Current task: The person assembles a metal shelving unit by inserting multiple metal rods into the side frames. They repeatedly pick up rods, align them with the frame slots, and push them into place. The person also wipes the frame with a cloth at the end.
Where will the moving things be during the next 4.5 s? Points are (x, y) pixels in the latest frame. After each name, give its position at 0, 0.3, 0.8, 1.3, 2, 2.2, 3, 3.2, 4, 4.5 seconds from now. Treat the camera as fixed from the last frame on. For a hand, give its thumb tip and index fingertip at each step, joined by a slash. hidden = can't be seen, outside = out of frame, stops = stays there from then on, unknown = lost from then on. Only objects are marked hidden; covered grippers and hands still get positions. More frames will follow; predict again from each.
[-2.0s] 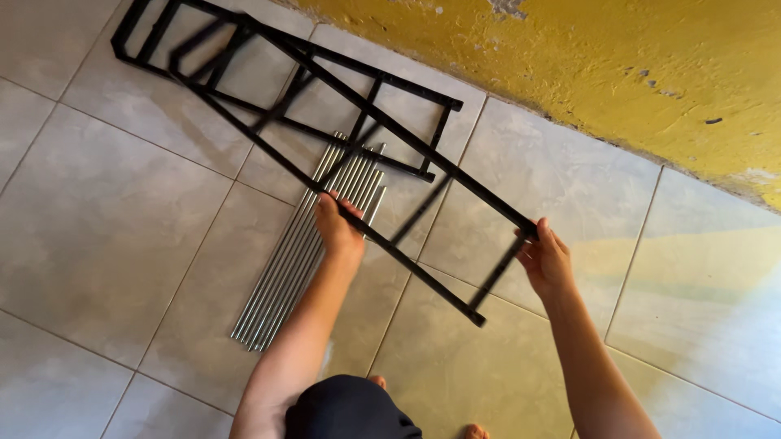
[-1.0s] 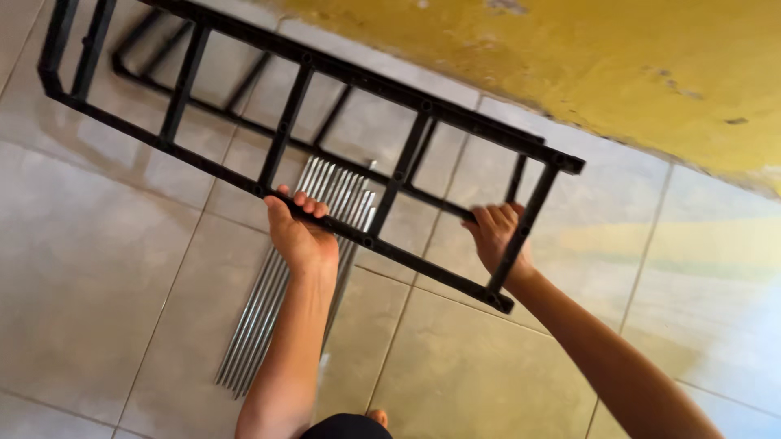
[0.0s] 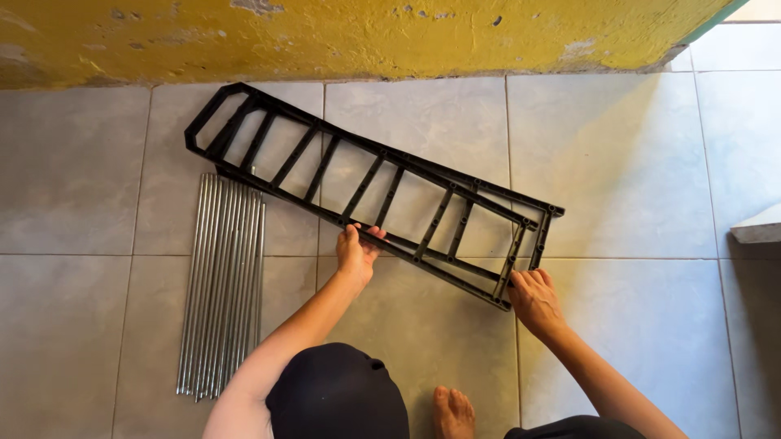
black ladder-shaped side frame: (360, 191) (374, 192) (386, 201) (396, 201) stops
left hand: (348, 225)/(358, 228) (367, 227)/(374, 229) (385, 243)/(386, 255) (387, 246)/(387, 252) (402, 247)/(400, 232) (391, 256)/(383, 232) (287, 346)/(253, 324) (262, 381)/(210, 365) outside outside
right hand: (511, 287)/(511, 276) (544, 264)/(531, 264) (526, 270)/(539, 260) (474, 263)/(472, 256) (406, 253)/(405, 245) (390, 254)/(386, 238) (290, 348)/(266, 315) (268, 383)/(228, 351) outside outside

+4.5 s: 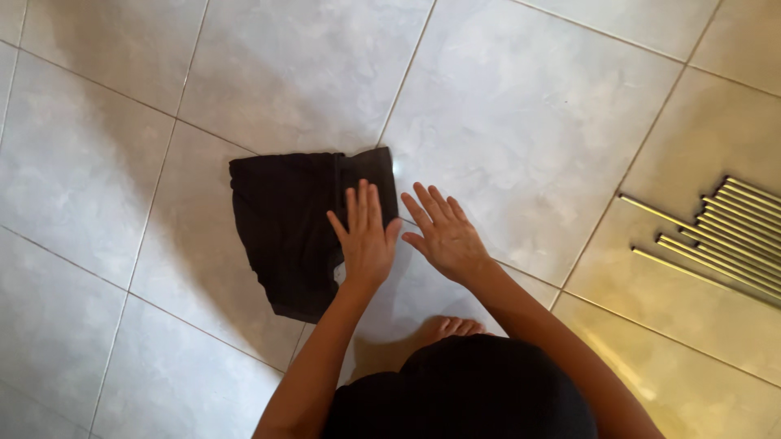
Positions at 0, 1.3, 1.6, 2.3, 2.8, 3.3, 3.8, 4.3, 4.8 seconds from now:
dark gray cloth: (303, 226) (517, 185) (726, 299) outside outside outside outside outside outside
left hand: (400, 220)/(369, 186) (514, 189)/(510, 185) (643, 222)/(662, 211) outside outside outside outside outside outside
right hand: (405, 237)/(408, 195) (580, 221)/(578, 204) outside/(767, 298) outside outside outside outside outside outside

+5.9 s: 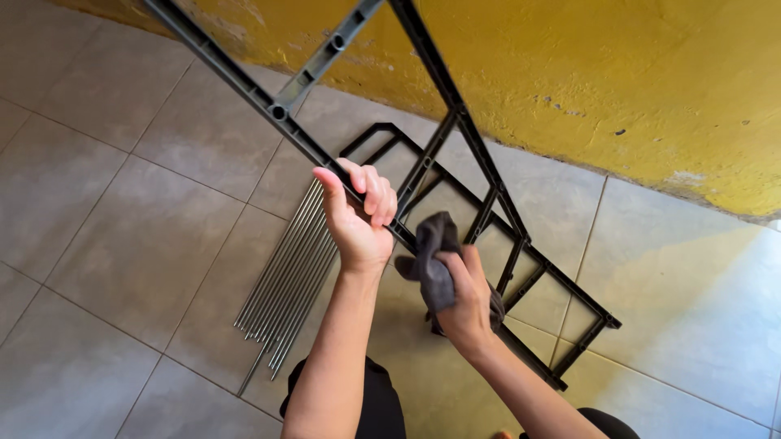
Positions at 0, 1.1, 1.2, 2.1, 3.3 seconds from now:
black ladder-shaped side frame: (409, 152) (407, 149) (385, 140) (360, 88) (452, 143)
dark gray cloth: (442, 268) (444, 262) (445, 260) (446, 254) (490, 245)
left hand: (312, 170)/(358, 188) (309, 169)/(357, 183) (279, 167)/(330, 179) (322, 158)/(347, 145) (410, 191)/(428, 211)
right hand: (429, 275)/(435, 252) (436, 261)/(443, 240) (441, 262)/(447, 243) (442, 259)/(451, 244) (508, 186)/(497, 190)

